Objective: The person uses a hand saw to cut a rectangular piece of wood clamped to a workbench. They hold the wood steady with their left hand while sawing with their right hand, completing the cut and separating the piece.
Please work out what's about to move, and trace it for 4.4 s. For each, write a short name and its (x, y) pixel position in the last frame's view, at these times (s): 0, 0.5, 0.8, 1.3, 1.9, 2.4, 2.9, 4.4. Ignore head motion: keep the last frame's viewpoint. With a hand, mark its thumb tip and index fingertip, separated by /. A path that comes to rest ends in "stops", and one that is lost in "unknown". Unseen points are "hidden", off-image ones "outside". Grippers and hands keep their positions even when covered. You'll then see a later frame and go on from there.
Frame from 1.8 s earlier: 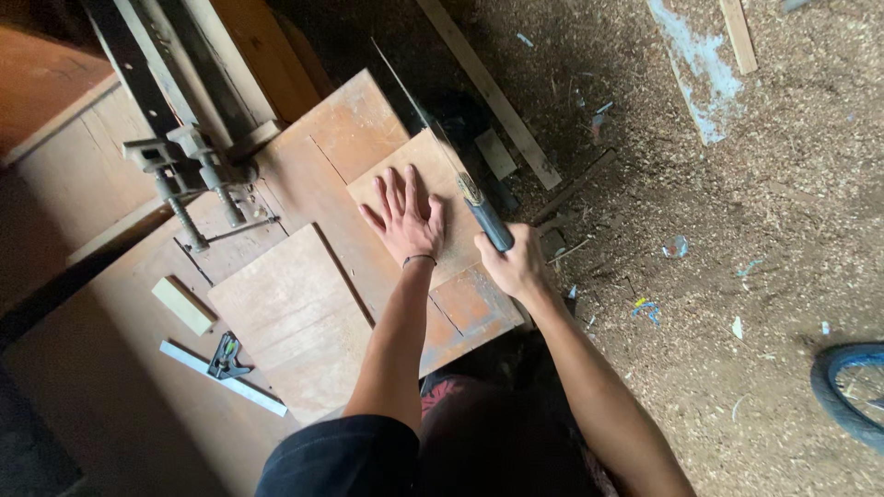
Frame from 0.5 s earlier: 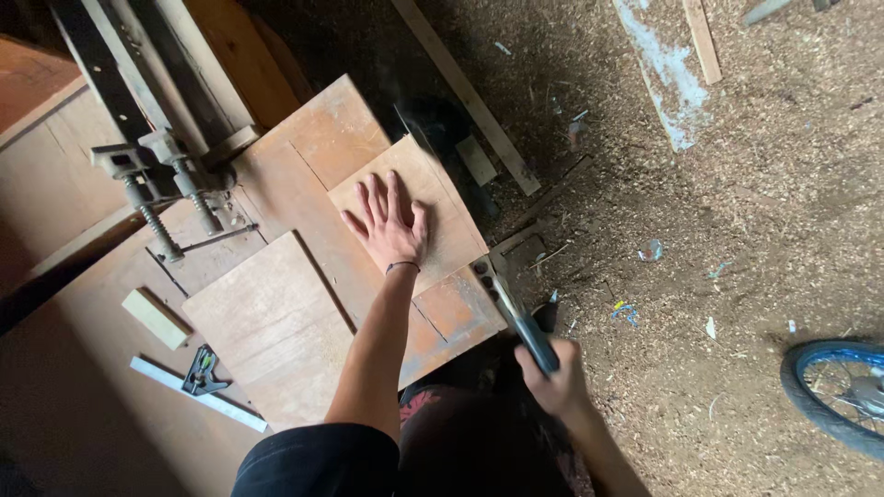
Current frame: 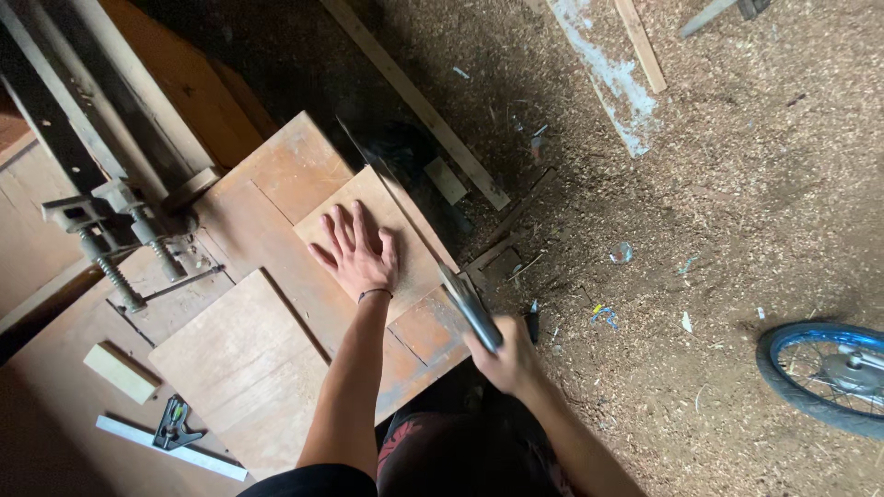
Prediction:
hand saw with dark handle: (431, 253) (411, 215) (445, 251) (455, 269) (428, 242) (462, 273) (459, 277) (372, 153)
right hand: (471, 332)/(483, 351) (443, 289)/(456, 309) (485, 323)/(497, 340) (487, 345)/(499, 364) (462, 310)/(474, 332) (511, 367)/(523, 391) (502, 365)/(510, 388) (401, 212)/(411, 231)

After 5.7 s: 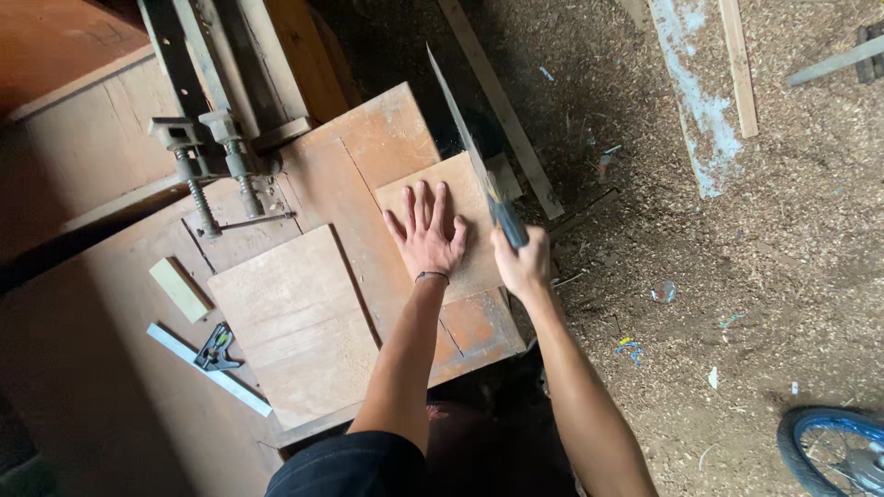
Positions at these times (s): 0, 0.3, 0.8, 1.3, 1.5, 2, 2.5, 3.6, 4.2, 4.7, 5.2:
hand saw with dark handle: (481, 166) (529, 295) (510, 246) (485, 186) (529, 289) (510, 249) (487, 185) (471, 154) (479, 149) (491, 185) (474, 144)
right hand: (499, 234)/(504, 254) (551, 384)/(555, 407) (529, 334)/(538, 355) (506, 272)/(516, 285) (557, 386)/(562, 405) (534, 334)/(546, 356) (506, 265)/(516, 289) (481, 202)/(486, 223) (496, 194)/(501, 213) (517, 246)/(519, 269) (485, 222)/(493, 241)

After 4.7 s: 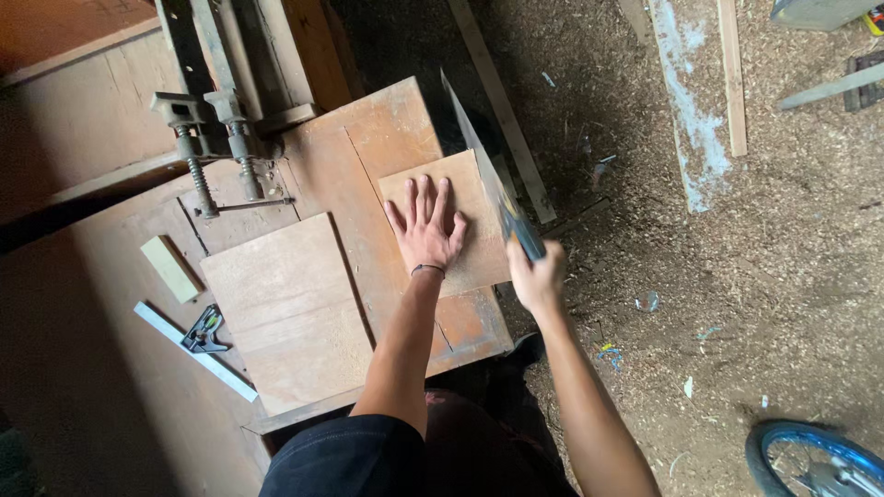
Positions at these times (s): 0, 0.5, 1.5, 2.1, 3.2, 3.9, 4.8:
hand saw with dark handle: (493, 182) (478, 141) (480, 141) (531, 280) (530, 213) (500, 185) (519, 267)
small rectangular plywood board: (445, 224) (447, 222) (452, 219) (453, 220) (450, 213) (447, 210) (444, 200)
left hand: (460, 216)/(443, 178) (461, 214)/(443, 177) (462, 213)/(445, 175) (463, 212)/(446, 174) (465, 205)/(445, 169) (463, 206)/(444, 168) (457, 190)/(430, 156)
right hand: (514, 243)/(515, 265) (482, 219)/(490, 237) (479, 215)/(491, 236) (565, 376)/(555, 363) (563, 267)/(566, 275) (507, 228)/(511, 249) (542, 345)/(547, 367)

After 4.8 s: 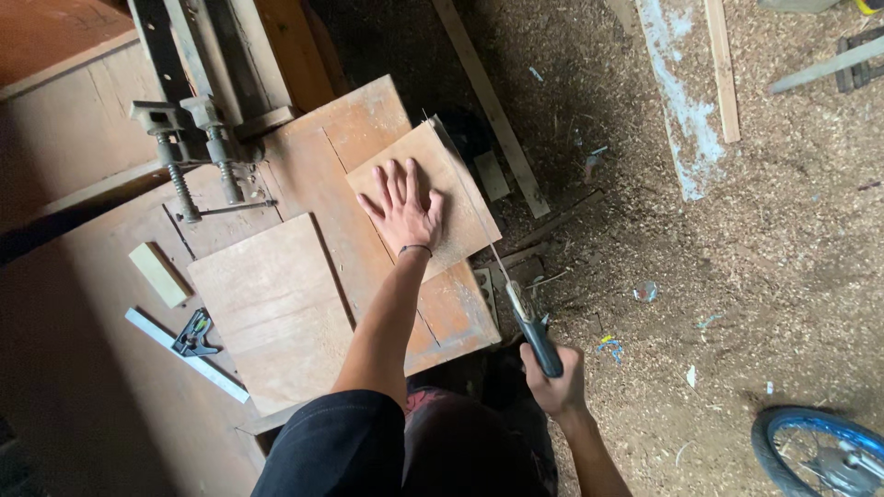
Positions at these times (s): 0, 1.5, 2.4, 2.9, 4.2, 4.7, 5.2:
hand saw with dark handle: (500, 265) (496, 273) (500, 251) (504, 251) (490, 235) (493, 260) (502, 252)
small rectangular plywood board: (424, 202) (420, 202) (420, 199) (409, 190) (420, 193) stops
right hand: (526, 343)/(532, 366) (518, 351)/(521, 366) (525, 337)/(530, 354) (530, 344)/(535, 365) (512, 324)/(515, 343) (517, 339)/(520, 355) (535, 350)/(535, 362)

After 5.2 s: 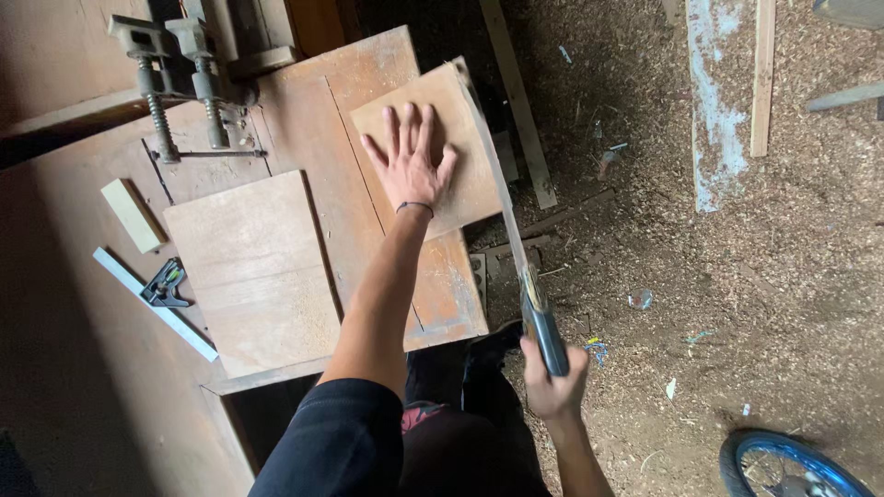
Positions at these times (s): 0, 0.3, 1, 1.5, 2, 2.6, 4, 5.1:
hand saw with dark handle: (514, 237) (516, 233) (509, 201) (506, 167) (501, 188) (514, 80) (524, 159) (531, 162)
small rectangular plywood board: (430, 152) (430, 148) (433, 141) (436, 136) (446, 146) (449, 144) (456, 155) (460, 154)
left hand: (457, 147)/(427, 104) (453, 142)/(431, 95) (456, 134)/(430, 91) (456, 132)/(436, 86) (464, 140)/(455, 95) (475, 141)/(463, 95) (482, 154)/(475, 107) (486, 157)/(481, 110)
right hand: (532, 348)/(529, 361) (539, 336)/(536, 355) (529, 295)/(531, 314) (523, 271)/(524, 286) (490, 279)/(490, 295) (512, 166)/(509, 179) (515, 238)/(512, 256) (516, 241)/(513, 266)

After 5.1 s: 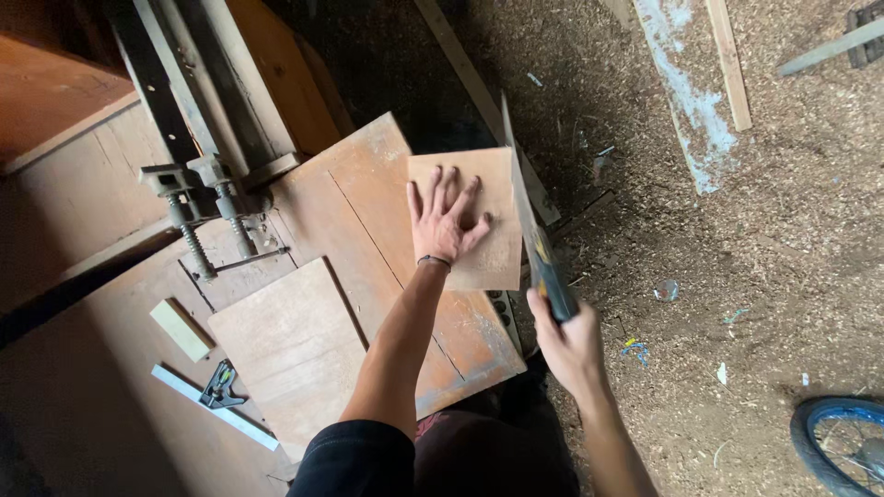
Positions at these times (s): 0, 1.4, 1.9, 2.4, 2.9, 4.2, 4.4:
hand saw with dark handle: (530, 221) (525, 195) (532, 234) (505, 217) (482, 166) (498, 228) (505, 237)
small rectangular plywood board: (466, 220) (468, 222) (465, 233) (447, 226) stops
left hand: (489, 217)/(475, 177) (490, 222)/(474, 179) (487, 231)/(473, 191) (470, 220)/(442, 186) (470, 221)/(443, 185) (454, 213)/(433, 184) (454, 212)/(432, 185)
right hand: (534, 295)/(537, 317) (524, 267)/(523, 283) (543, 300)/(542, 301) (521, 276)/(521, 290) (486, 218)/(486, 230) (504, 308)/(517, 326) (520, 319)/(531, 336)

